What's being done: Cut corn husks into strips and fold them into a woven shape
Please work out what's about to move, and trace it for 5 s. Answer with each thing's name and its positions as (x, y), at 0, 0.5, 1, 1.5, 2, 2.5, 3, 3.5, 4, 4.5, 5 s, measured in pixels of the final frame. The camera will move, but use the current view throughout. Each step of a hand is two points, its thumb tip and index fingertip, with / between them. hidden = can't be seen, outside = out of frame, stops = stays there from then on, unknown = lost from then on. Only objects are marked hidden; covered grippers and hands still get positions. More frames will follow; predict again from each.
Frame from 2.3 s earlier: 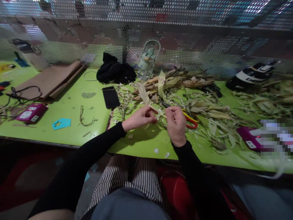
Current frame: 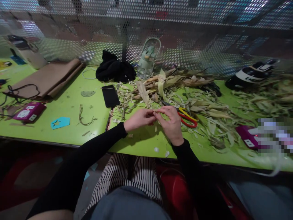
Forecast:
woven corn husk strips: (155, 114) (160, 117) (157, 110) (157, 114) (156, 113) (158, 114) (160, 116) (157, 110) stops
left hand: (158, 117)/(158, 119) (161, 116)/(158, 120) (157, 108)/(156, 114) (160, 118)/(157, 122) (158, 116)/(156, 119) (159, 118)/(157, 122) (160, 122)/(158, 123) (156, 109)/(155, 116) (152, 108)/(158, 112) (157, 110)/(159, 109) (151, 114)/(156, 106)
right hand: (155, 113)/(154, 111) (161, 107)/(160, 107) (157, 109)/(156, 109) (157, 111)/(155, 109) (157, 111)/(157, 112) (159, 111)/(160, 113) (161, 110)/(164, 114) (158, 110)/(158, 112) (162, 108)/(162, 107) (152, 116)/(155, 105) (145, 120)/(147, 111)

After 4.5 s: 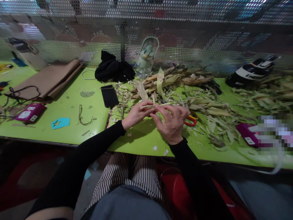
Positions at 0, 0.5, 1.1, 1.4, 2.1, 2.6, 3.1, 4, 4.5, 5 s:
woven corn husk strips: (154, 105) (155, 107) (158, 106) (154, 105) (153, 101) (147, 98) (149, 105) (151, 106) (148, 104) (151, 106)
left hand: (156, 109)/(157, 108) (150, 113)/(155, 105) (153, 106)/(157, 102) (153, 104)/(152, 103) (155, 104)/(152, 100) (149, 100)/(147, 101) (150, 107)/(151, 107) (151, 107)/(149, 106) (148, 105)/(146, 104) (150, 109)/(150, 107)
right hand: (151, 114)/(153, 104) (144, 119)/(145, 110) (161, 111)/(159, 110) (153, 113)/(153, 109) (151, 110)/(154, 106) (148, 104)/(147, 104) (148, 107)/(151, 107) (150, 105)/(153, 103) (150, 108)/(147, 106) (151, 106)/(152, 107)

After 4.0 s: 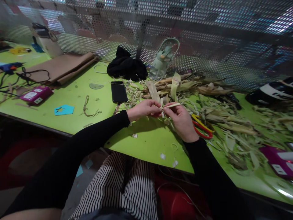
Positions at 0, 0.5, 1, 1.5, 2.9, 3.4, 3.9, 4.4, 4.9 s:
right hand: (163, 107)/(165, 106) (162, 110)/(159, 108) (164, 109)/(164, 110) (165, 107)/(166, 109) (163, 108)/(165, 110) (163, 108)/(165, 110) (166, 106)/(169, 106) (165, 109)/(161, 108) (163, 108)/(166, 104)

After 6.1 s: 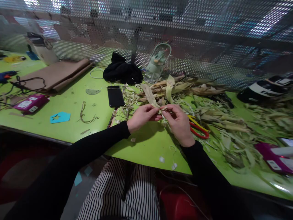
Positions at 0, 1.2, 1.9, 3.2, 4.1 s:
left hand: (159, 108)/(159, 111) (160, 110)/(160, 107) (160, 109)/(157, 108) (156, 109)/(160, 113) (156, 113)/(160, 117)
right hand: (162, 110)/(160, 110) (163, 108)/(165, 108) (162, 111)/(161, 110) (160, 114)/(155, 109) (160, 116)/(161, 117)

